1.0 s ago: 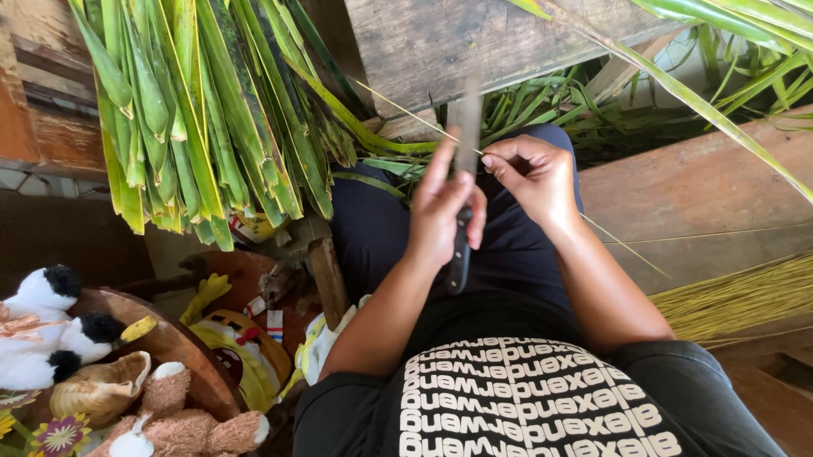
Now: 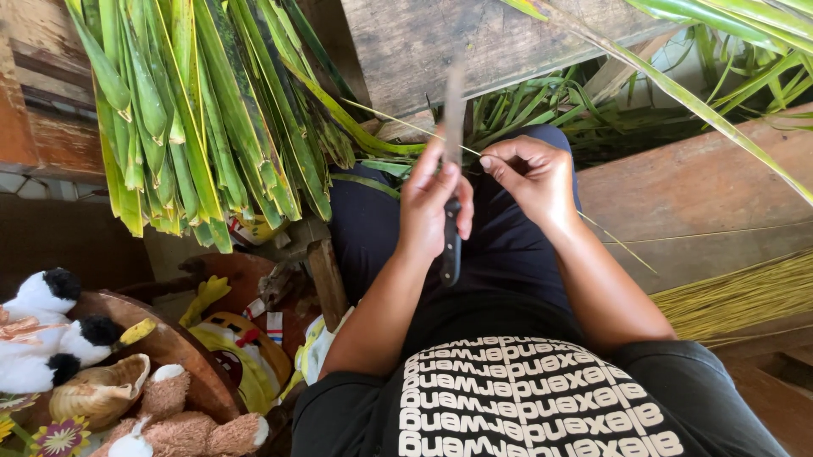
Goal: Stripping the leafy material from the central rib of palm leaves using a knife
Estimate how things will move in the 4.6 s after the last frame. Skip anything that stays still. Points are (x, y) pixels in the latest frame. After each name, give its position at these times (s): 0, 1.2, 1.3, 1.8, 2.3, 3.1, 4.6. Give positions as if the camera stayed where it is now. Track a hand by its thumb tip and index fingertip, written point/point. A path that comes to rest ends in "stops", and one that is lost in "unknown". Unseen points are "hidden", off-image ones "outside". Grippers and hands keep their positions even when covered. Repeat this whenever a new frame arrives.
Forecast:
black-handled knife: (452, 175) (478, 183) (474, 181) (461, 186) (449, 178) (481, 190) (440, 168)
thin palm leaf rib: (498, 164) (489, 158) (489, 159) (491, 160) (474, 154) (476, 143) (471, 146)
left hand: (449, 166)/(440, 123) (478, 184)/(471, 137) (472, 181)/(464, 136) (462, 175)/(456, 133) (449, 170)/(438, 127) (483, 187)/(470, 133) (438, 161)/(424, 120)

